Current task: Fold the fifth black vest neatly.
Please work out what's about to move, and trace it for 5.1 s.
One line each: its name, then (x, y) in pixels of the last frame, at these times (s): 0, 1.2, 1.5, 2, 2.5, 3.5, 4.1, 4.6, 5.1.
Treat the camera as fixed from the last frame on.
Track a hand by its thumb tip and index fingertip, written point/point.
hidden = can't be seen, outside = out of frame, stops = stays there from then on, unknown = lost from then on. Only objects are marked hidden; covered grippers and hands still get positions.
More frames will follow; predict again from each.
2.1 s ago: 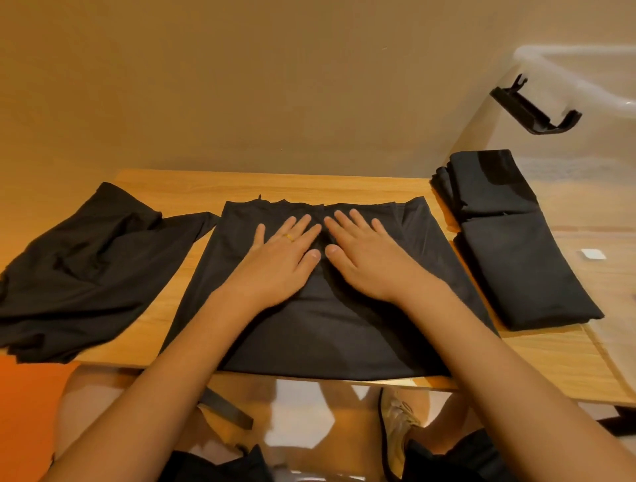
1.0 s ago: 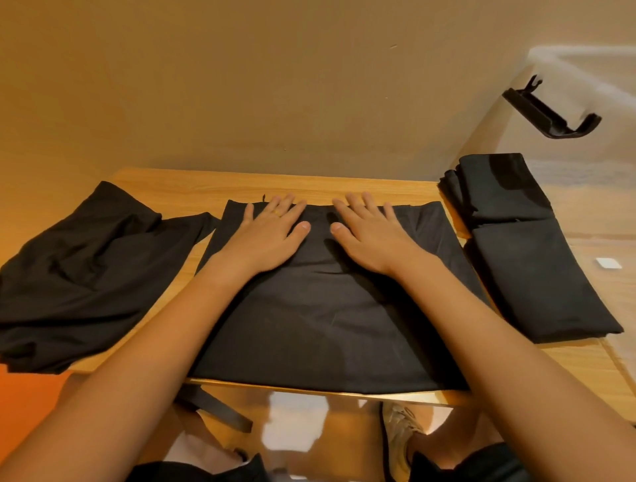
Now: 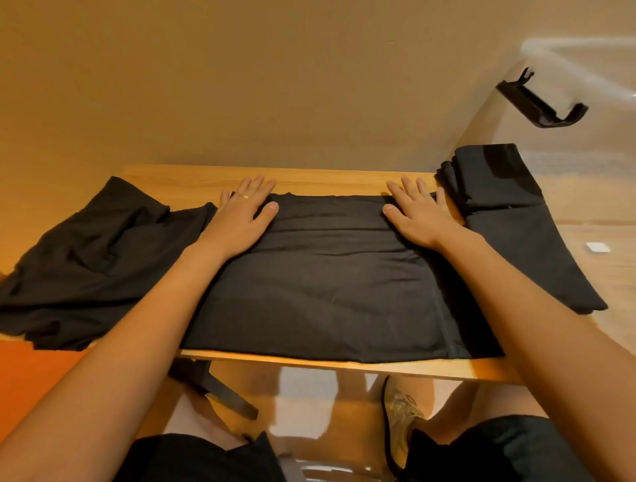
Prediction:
black vest: (336, 272) (333, 276) (334, 272) (334, 270) (334, 263) (336, 257) stops
left hand: (274, 204)/(272, 180) (214, 343)/(230, 325) (205, 334)/(224, 313) (191, 324)/(219, 325) (184, 310)/(203, 294) (223, 253)/(219, 213) (219, 258)/(217, 221) (313, 267)/(321, 239) (280, 284)/(281, 250)
right hand: (385, 206)/(389, 183) (450, 374)/(431, 330) (455, 354)/(437, 343) (481, 331)/(458, 340) (485, 323)/(455, 312) (455, 274)/(445, 262) (459, 264)/(450, 251) (368, 272)/(359, 246) (407, 290)/(397, 256)

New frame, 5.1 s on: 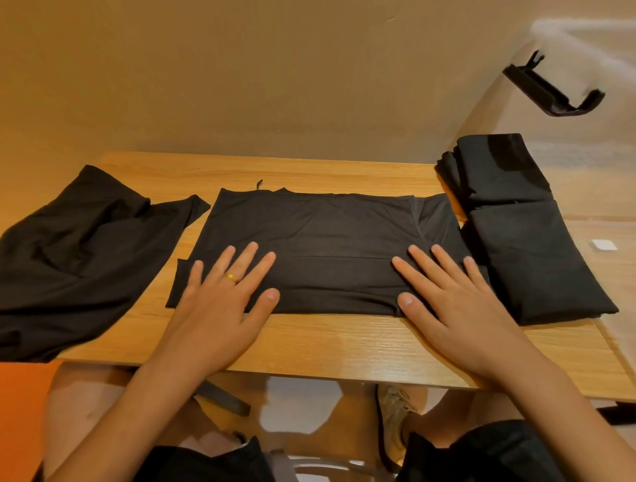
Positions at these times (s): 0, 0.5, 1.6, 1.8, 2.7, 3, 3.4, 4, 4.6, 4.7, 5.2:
black vest: (330, 254) (328, 254) (328, 259) (328, 259) (332, 255) (331, 253) (331, 252) (331, 268) stops
left hand: (270, 285)/(272, 247) (233, 224)/(230, 197) (247, 187)/(247, 156) (265, 190)/(254, 156) (279, 191)/(279, 191) (279, 185)/(283, 172) (276, 185)/(281, 163) (244, 259)/(265, 235) (234, 218)/(243, 204) (239, 230)/(248, 212) (268, 213)/(283, 201)
right hand: (408, 292)/(396, 253) (424, 228)/(415, 201) (397, 193)/(395, 185) (386, 197)/(388, 186) (387, 187)/(384, 180) (386, 186)/(382, 167) (389, 196)/(380, 168) (411, 253)/(390, 220) (415, 230)/(403, 213) (411, 243)/(398, 220) (387, 210)/(375, 196)

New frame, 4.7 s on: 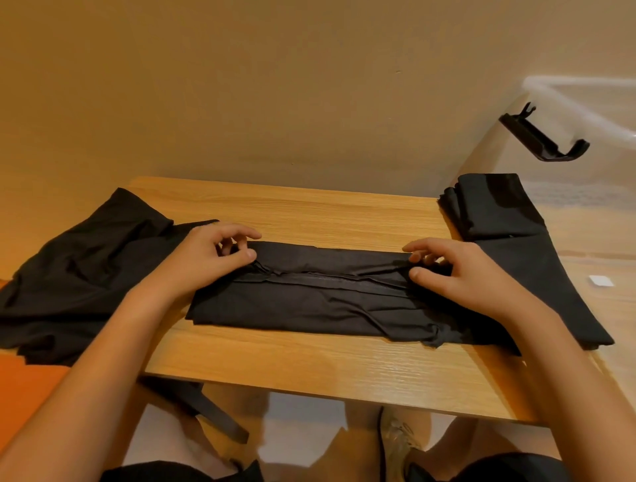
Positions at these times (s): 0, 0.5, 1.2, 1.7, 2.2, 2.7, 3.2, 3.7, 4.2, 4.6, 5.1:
left hand: (255, 252)/(264, 235) (283, 237)/(296, 227) (314, 280)/(314, 250) (285, 279)/(281, 248) (291, 272)/(294, 242) (288, 275)/(288, 243) (266, 272)/(269, 244) (248, 255)/(251, 229) (247, 259)/(249, 250) (247, 244)/(246, 240) (225, 250)/(221, 232)
right hand: (413, 270)/(401, 248) (391, 240)/(380, 226) (368, 283)/(366, 249) (387, 284)/(386, 248) (393, 307)/(402, 268) (391, 302)/(395, 262) (395, 302)/(395, 263) (407, 249)/(406, 237) (405, 255)/(415, 253) (409, 243)/(416, 248) (411, 253)/(412, 232)

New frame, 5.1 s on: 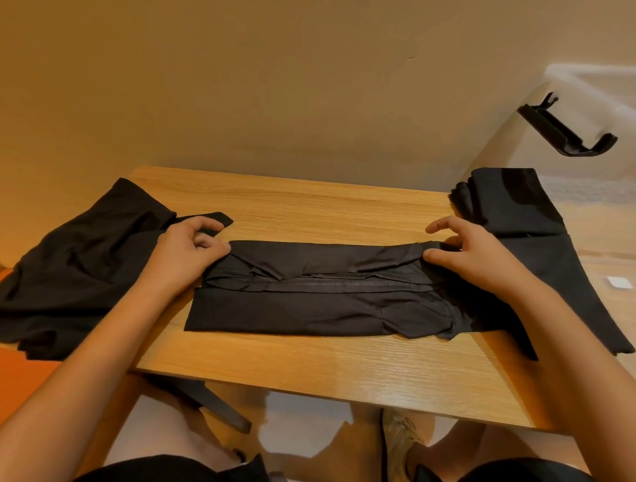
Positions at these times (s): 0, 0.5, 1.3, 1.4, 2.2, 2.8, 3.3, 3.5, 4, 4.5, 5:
black vest: (340, 289) (341, 289) (373, 291) (378, 294) (387, 297) (392, 297) (388, 293) (384, 291) stops
left hand: (230, 245)/(226, 226) (250, 250)/(237, 230) (334, 198)/(336, 196) (361, 197)/(362, 192) (374, 422)/(399, 355) (370, 338)/(375, 339) (346, 320)/(345, 285) (328, 315)/(340, 299) (350, 337)/(356, 307) (338, 320)/(330, 281) (337, 313)/(331, 276)
right hand: (422, 251)/(423, 229) (417, 248)/(422, 234) (431, 292)/(442, 301) (425, 303)/(438, 314) (455, 373)/(423, 333) (458, 349)/(433, 333) (438, 336)/(451, 284) (427, 388)/(428, 325) (436, 342)/(429, 313) (429, 336)/(418, 306) (424, 323)/(420, 289)

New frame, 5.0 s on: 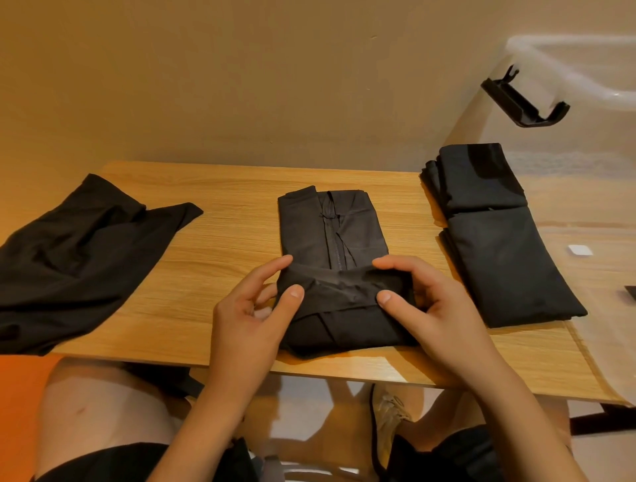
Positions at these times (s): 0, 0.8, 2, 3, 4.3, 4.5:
black vest: (340, 271) (337, 270) (342, 288) (342, 277) (347, 296) (347, 294)
left hand: (297, 291)/(287, 255) (327, 307)/(319, 261) (311, 204)/(298, 189) (309, 191)/(300, 157) (311, 249)/(313, 217) (313, 245)/(313, 216)
right hand: (381, 296)/(375, 263) (349, 304)/(347, 261) (351, 206)/(360, 196) (354, 187)/(366, 157) (375, 243)/(374, 206) (383, 236)/(386, 199)

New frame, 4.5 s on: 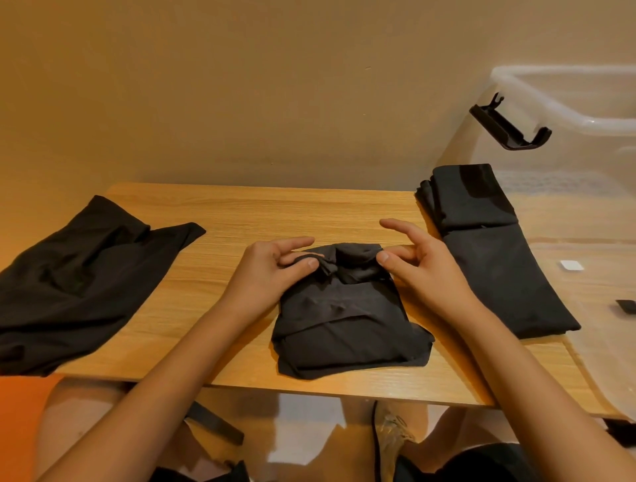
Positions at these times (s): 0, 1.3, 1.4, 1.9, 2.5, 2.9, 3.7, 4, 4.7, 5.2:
black vest: (347, 311) (344, 315) (343, 315) (346, 311) (338, 296) (315, 260) (313, 260) (310, 277) stops
left hand: (314, 263)/(313, 234) (331, 284)/(321, 246) (330, 284)/(321, 247) (294, 252)/(282, 222) (290, 240)/(294, 211) (276, 215)/(268, 188) (260, 229)/(260, 204) (253, 270)/(259, 239) (282, 241)/(281, 211) (294, 267)/(278, 233)
right hand: (380, 254)/(382, 218) (341, 283)/(337, 249) (345, 283)/(339, 250) (366, 248)/(362, 223) (368, 235)/(367, 209) (352, 210)/(361, 184) (355, 224)/(361, 184) (359, 273)/(360, 215) (338, 242)/(338, 206) (332, 274)/(338, 241)

